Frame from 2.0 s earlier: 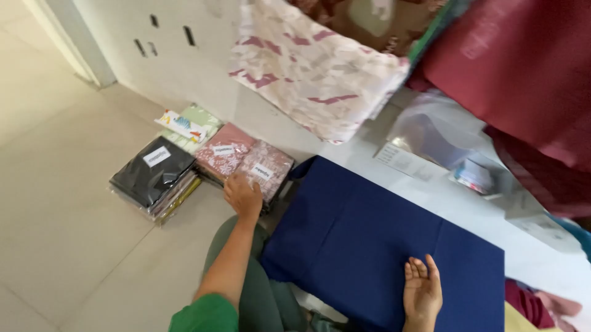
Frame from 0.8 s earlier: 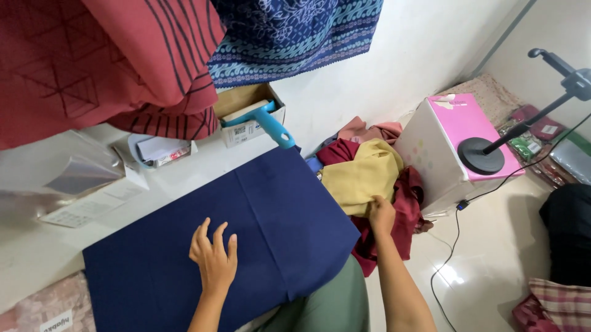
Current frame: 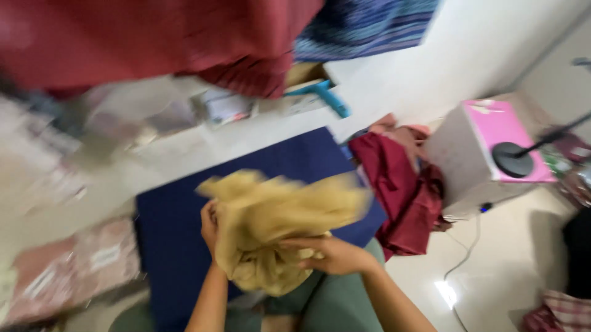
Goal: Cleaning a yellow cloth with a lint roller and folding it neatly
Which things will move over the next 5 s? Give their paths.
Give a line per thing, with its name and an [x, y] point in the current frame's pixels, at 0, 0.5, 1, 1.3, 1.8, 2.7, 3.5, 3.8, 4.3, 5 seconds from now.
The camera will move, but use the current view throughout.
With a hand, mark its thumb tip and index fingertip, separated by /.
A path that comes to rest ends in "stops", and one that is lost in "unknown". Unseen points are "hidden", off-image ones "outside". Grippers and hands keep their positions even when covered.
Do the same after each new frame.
yellow cloth: [272, 224] [244, 247] [242, 251] [245, 253] [262, 237] [261, 233] [243, 285] [260, 280] [291, 262] [254, 234]
left hand: [224, 211]/[218, 200] [158, 235]/[154, 229] [143, 239]/[121, 247] [220, 263]/[214, 270] [195, 219]/[195, 217] [159, 237]/[159, 231] outside [5, 306]/outside [260, 261]/[245, 249] [76, 239]/[83, 235]
right hand: [303, 266]/[284, 244] [290, 280]/[281, 234] [283, 251]/[273, 243] [289, 231]/[286, 229] [305, 207]/[306, 201] [312, 188]/[310, 192] [465, 133]/[465, 134] [441, 139]/[439, 138] [445, 149]/[443, 150] [376, 143]/[375, 143]

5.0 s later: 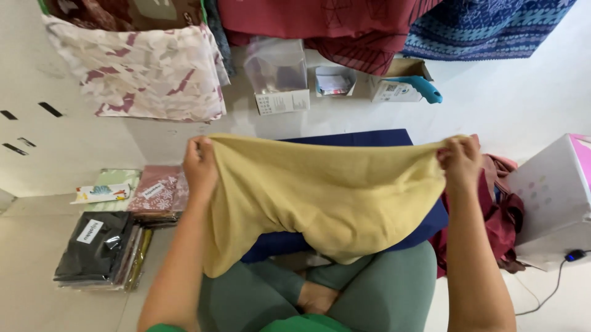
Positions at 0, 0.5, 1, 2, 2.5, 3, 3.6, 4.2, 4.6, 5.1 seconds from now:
yellow cloth: [319, 192] [271, 148] [272, 169] [268, 204] [312, 241] [317, 250] [313, 229] [319, 223] stops
left hand: [207, 142]/[209, 143] [92, 64]/[97, 64] [139, 92]/[156, 90] [340, 165]/[359, 167] [394, 275]/[406, 281] [336, 230]/[331, 225] [254, 165]/[254, 162] [253, 165]/[252, 157] [252, 167]/[246, 165] [248, 160]/[242, 162]
right hand: [453, 139]/[452, 139] [465, 76]/[461, 70] [500, 76]/[498, 66] [363, 97]/[360, 100] [401, 162]/[401, 167] [400, 174]/[403, 176] [403, 169]/[404, 172] [406, 164]/[410, 169] [400, 164]/[409, 166] [402, 161]/[405, 164]

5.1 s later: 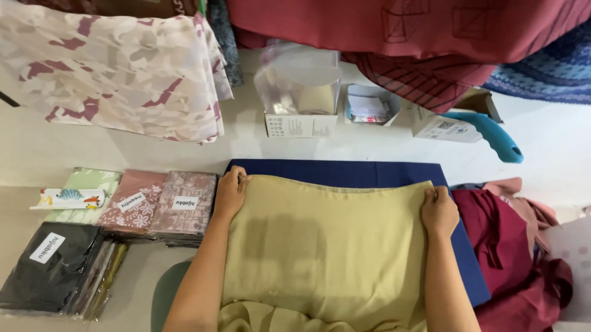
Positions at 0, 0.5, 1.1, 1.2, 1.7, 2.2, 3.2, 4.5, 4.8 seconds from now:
yellow cloth: [325, 258] [329, 259] [327, 259] [326, 259] [327, 238] [331, 256] [329, 258] [332, 266] [332, 266]
blue lint roller: [486, 129] [486, 129] [486, 129] [486, 129] [486, 129] [486, 129] [486, 129] [496, 109] [368, 240]
left hand: [250, 176]/[243, 177] [251, 182]/[239, 172] [238, 178]/[234, 172] [242, 176]/[238, 171] [241, 153]/[241, 152] [242, 162]/[228, 154] [221, 286]/[208, 281] [205, 268]/[212, 259] [224, 283]/[223, 269]
right hand: [429, 191]/[432, 194] [430, 193]/[432, 192] [431, 191]/[432, 192] [431, 191]/[433, 190] [434, 173]/[434, 177] [436, 177]/[449, 174] [451, 301]/[463, 298] [516, 124]/[518, 109] [413, 282]/[407, 264]

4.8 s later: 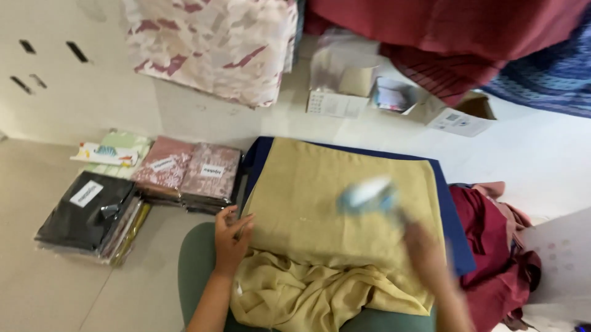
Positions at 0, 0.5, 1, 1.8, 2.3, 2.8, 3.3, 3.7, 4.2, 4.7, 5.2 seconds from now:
blue lint roller: [377, 203] [281, 181] [332, 254] [329, 218] [345, 166] [364, 265] [360, 166] [383, 259] [393, 175] [409, 275] [413, 171]
left hand: [253, 227]/[253, 216] [248, 220]/[246, 225] [270, 200]/[266, 194] [290, 193]/[283, 174] [290, 195]/[283, 178] [287, 198]/[281, 178] [285, 198]/[277, 182] stops
right hand: [409, 238]/[406, 226] [288, 196]/[284, 181] [343, 282]/[339, 260] [333, 252]/[337, 229] [345, 185]/[350, 170] [370, 300]/[376, 280] [363, 182]/[366, 168] [386, 294]/[397, 272] [395, 193]/[402, 179] [413, 309]/[425, 286] [419, 187]/[426, 172]

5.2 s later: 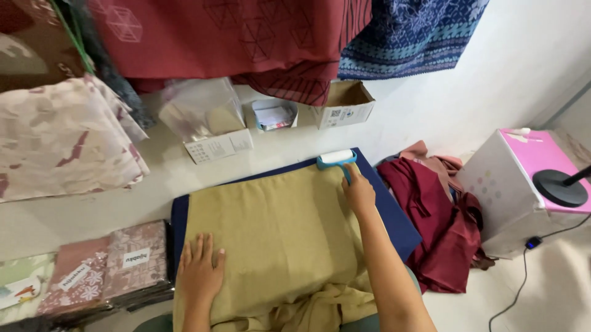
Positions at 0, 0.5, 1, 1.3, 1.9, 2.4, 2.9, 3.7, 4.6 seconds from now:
yellow cloth: [272, 251] [272, 251] [272, 251] [272, 251] [272, 251] [278, 268] [283, 269] [283, 281] [274, 230]
blue lint roller: [341, 164] [391, 256] [397, 92] [362, 117] [359, 108] stops
left hand: [222, 254]/[207, 235] [222, 253]/[207, 235] [224, 237]/[207, 219] [226, 238]/[207, 224] [163, 254]/[164, 239] [189, 316]/[171, 308] [185, 327]/outside [149, 225]/[149, 220] [183, 197]/[182, 199]
right hand: [345, 182]/[346, 165] [401, 295]/[405, 267] [409, 131]/[417, 104] [398, 102]/[402, 83] [397, 230]/[402, 220] [388, 262]/[387, 263] [392, 272]/[390, 271] [424, 180]/[419, 177] [349, 164]/[355, 170]

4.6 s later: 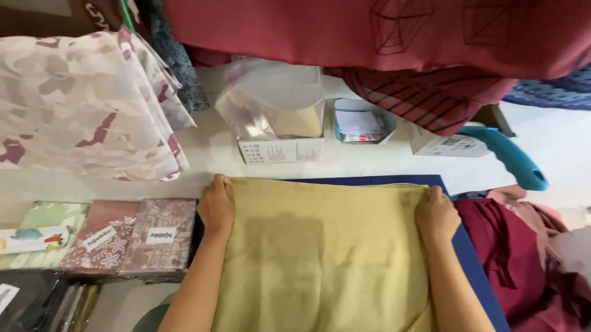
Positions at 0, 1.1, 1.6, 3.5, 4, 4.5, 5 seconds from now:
yellow cloth: [323, 258] [325, 312] [330, 310] [339, 284] stops
blue lint roller: [501, 148] [501, 148] [501, 148] hidden [243, 259] [296, 301] [293, 218]
left hand: [226, 184]/[224, 187] [211, 329]/[205, 325] [201, 329]/[196, 319] [246, 263]/[236, 245] [229, 261]/[221, 242] [228, 266]/[217, 244] [227, 268]/[221, 247]
right hand: [428, 191]/[433, 200] [415, 327]/[419, 329] outside/[456, 329] [491, 243]/[494, 217] [270, 262]/[266, 242] [319, 328]/[317, 300] [303, 232]/[305, 211]

